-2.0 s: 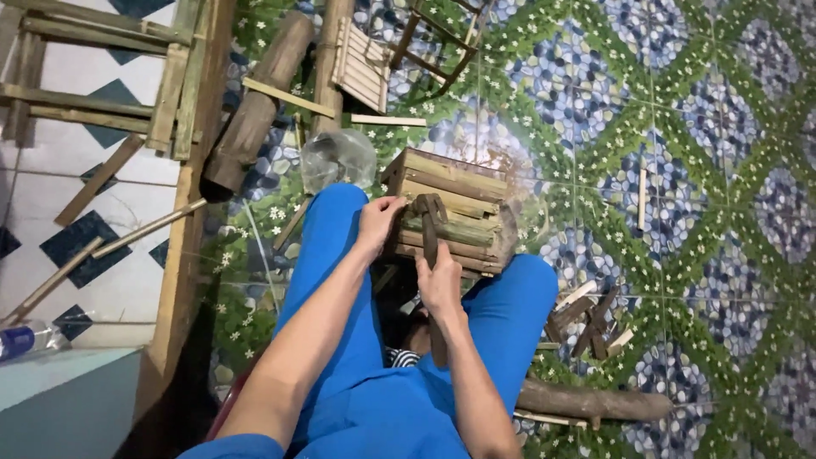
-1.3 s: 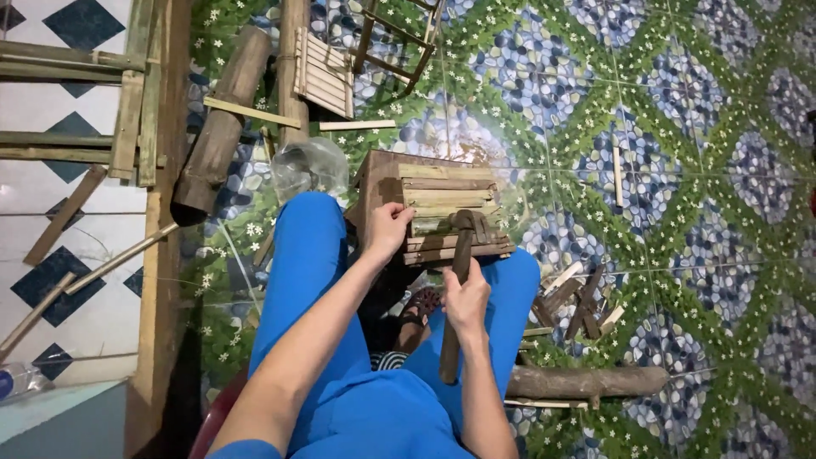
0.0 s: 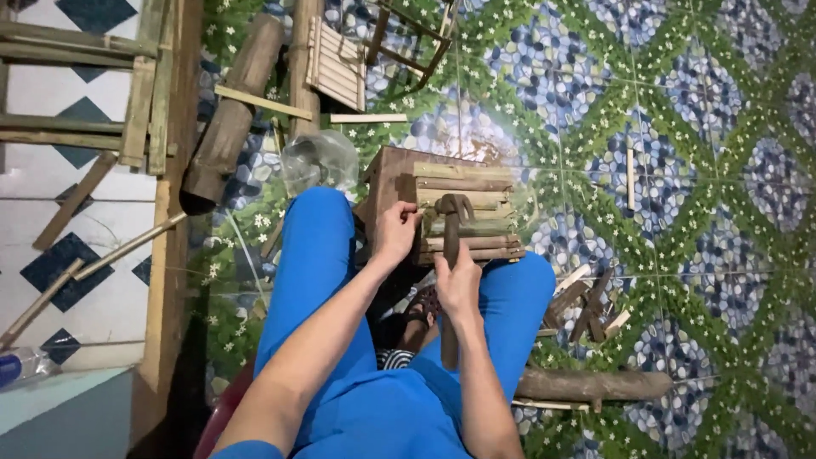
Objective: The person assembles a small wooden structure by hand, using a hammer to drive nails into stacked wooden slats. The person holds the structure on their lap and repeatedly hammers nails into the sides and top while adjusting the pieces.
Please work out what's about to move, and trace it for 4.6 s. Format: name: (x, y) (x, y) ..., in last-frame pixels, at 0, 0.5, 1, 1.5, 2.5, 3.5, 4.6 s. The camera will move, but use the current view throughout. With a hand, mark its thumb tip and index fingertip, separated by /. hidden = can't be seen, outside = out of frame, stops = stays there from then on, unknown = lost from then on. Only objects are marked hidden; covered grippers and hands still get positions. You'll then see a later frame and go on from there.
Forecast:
claw hammer with wooden handle: (451, 250) (456, 269) (450, 291) (452, 288) (451, 291) (458, 295) (459, 295)
left hand: (416, 212)/(416, 207) (422, 219)/(416, 209) (424, 225)/(417, 208) (422, 229)/(413, 216) (419, 248)/(412, 247) (420, 256)/(414, 263) (424, 253)/(416, 263)
right hand: (442, 257)/(448, 243) (446, 275)/(454, 260) (440, 299)/(451, 282) (442, 292)/(448, 286) (443, 300)/(445, 288) (449, 301)/(457, 286) (449, 303)/(450, 296)

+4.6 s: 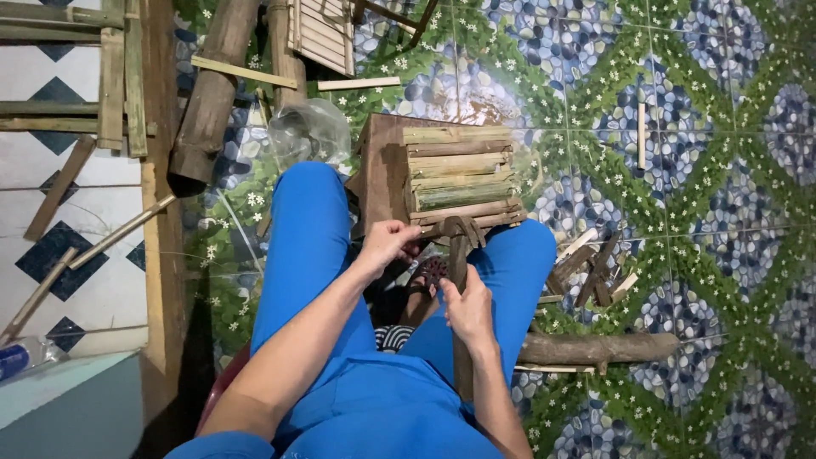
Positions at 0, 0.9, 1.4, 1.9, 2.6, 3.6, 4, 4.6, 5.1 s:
claw hammer with wooden handle: (458, 273) (455, 274) (453, 254) (451, 247) (470, 254) (450, 255) (451, 251) (443, 255) (437, 256)
left hand: (421, 230)/(413, 241) (414, 231)/(408, 240) (417, 210)/(409, 201) (419, 209)/(411, 199) (442, 215)/(429, 205) (422, 219)/(413, 208) (426, 210)/(414, 199) (405, 190)/(392, 190) (408, 189)/(402, 182)
right hand: (447, 282)/(448, 274) (444, 284)/(446, 273) (444, 263)/(449, 251) (441, 255)/(443, 250) (453, 252)/(451, 263) (434, 261)/(436, 267) (434, 257)/(435, 268) (430, 263)/(433, 264) (426, 264)/(428, 262)

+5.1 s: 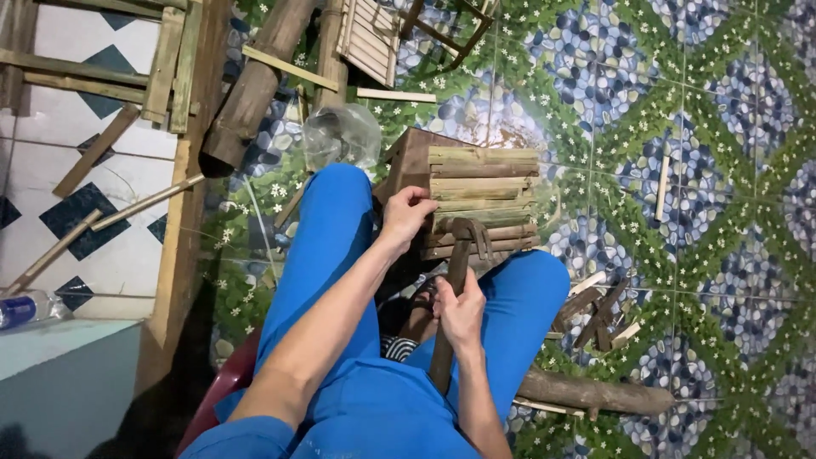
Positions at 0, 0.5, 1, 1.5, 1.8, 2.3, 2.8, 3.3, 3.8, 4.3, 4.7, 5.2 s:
claw hammer with wooden handle: (455, 274) (450, 273) (446, 259) (454, 256) (450, 249) (452, 252) (453, 255) (463, 266) (462, 276) (469, 284) (486, 283) (491, 288)
panel of green and brown bamboo slats: (482, 201) (474, 205) (471, 206) (473, 207) (472, 209) (472, 211) (471, 210) (469, 214) (470, 216) (472, 212) (463, 211) (471, 212)
left hand: (435, 204)/(430, 196) (423, 207)/(419, 203) (420, 208)/(418, 208) (422, 205)/(420, 212) (416, 202)/(417, 211) (422, 205)/(421, 214) (421, 207)/(419, 217) (419, 209)/(417, 219) (423, 215)/(419, 213) (433, 244)/(422, 227) (425, 242)/(415, 232) (437, 231)/(417, 229)
right hand: (444, 280)/(446, 279) (438, 280)/(440, 277) (434, 266)/(440, 254) (446, 265)/(449, 252) (438, 256)/(447, 243) (440, 258)/(449, 244) (439, 261)/(451, 246) (451, 271)/(462, 259) (449, 284)/(453, 279) (454, 298)/(456, 292) (471, 301)/(480, 290) (472, 306)/(482, 297)

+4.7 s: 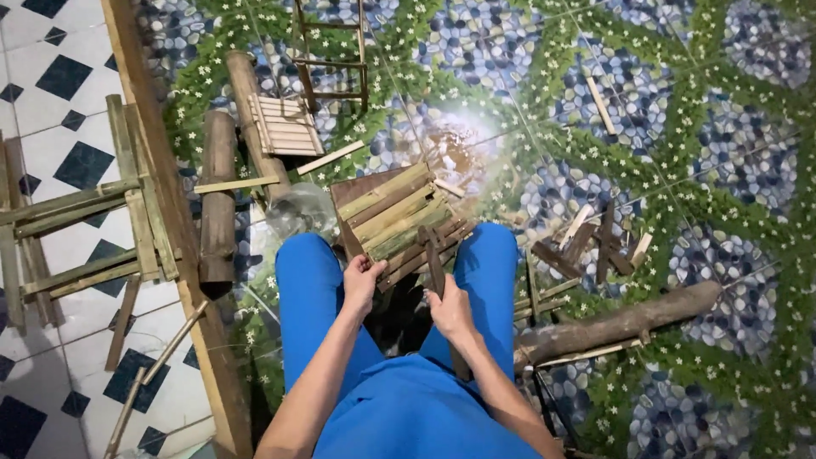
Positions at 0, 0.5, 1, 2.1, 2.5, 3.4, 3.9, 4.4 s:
claw hammer with wooden handle: (436, 274) (440, 276) (455, 278) (450, 243) (449, 244) (454, 236) (452, 243) (451, 242)
left hand: (384, 266)/(375, 261) (381, 254)/(370, 258) (374, 236)/(354, 231) (431, 237)/(423, 206) stops
right hand: (429, 295)/(436, 282) (429, 298)/(438, 287) (442, 299)/(445, 293) (438, 259)/(452, 243) (443, 260)/(457, 245) (446, 251)/(457, 239) (442, 257)/(453, 245) (442, 257)/(450, 247)

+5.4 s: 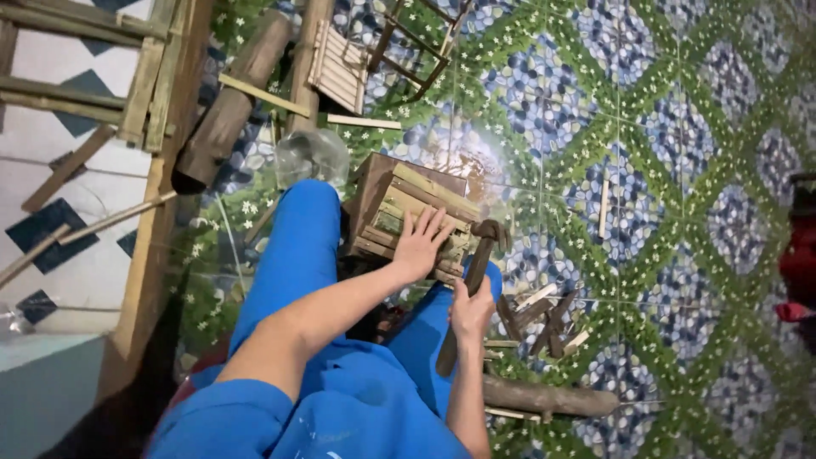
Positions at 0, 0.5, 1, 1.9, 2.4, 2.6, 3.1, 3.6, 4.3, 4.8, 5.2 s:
claw hammer with wooden handle: (474, 275) (456, 305) (441, 310) (472, 333) (459, 318) (457, 316) (456, 319) (456, 316) (457, 315) (463, 309) (463, 301)
left hand: (442, 244)/(453, 226) (357, 231)/(351, 218) (366, 247)/(360, 234) (380, 239)/(359, 225) (415, 255)/(421, 233) (440, 274)/(443, 262) (438, 274)/(450, 269) (436, 273)/(449, 269) (433, 274)/(448, 267) (432, 275)/(446, 261) (435, 280)/(453, 247)
right hand: (458, 283)/(466, 284) (441, 310)/(442, 315) (428, 321)/(454, 308) (457, 335)/(459, 342) (444, 324)/(447, 322) (443, 323)/(444, 325) (444, 326)/(447, 322) (444, 324)/(447, 320) (445, 323)/(452, 314) (450, 316)/(450, 319) (451, 307)/(453, 301)

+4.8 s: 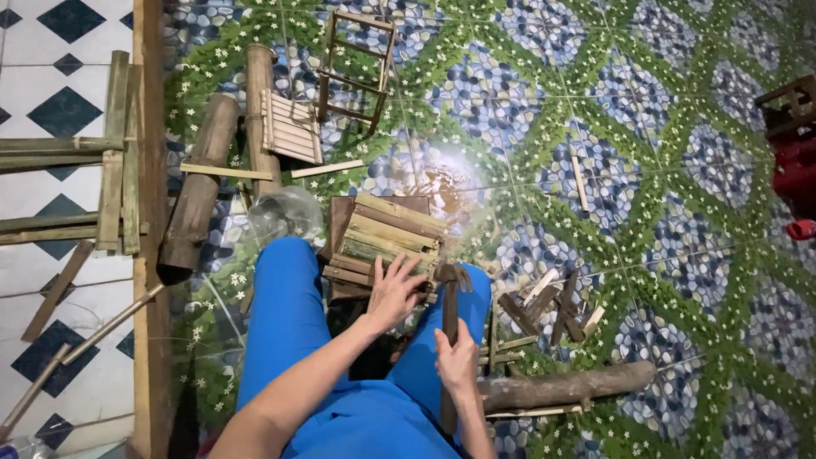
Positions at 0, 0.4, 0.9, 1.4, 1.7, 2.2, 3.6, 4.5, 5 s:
claw hammer with wooden handle: (450, 319) (449, 311) (445, 308) (448, 311) (448, 308) (451, 296) (445, 282) (449, 276) (448, 315)
right hand: (439, 329)/(441, 332) (438, 320)/(440, 314) (436, 320)/(439, 316) (436, 323)/(437, 322) (437, 319)/(438, 321) (442, 306)/(452, 296) (432, 293)/(441, 288) (441, 285)/(448, 278) (439, 329)/(443, 325)

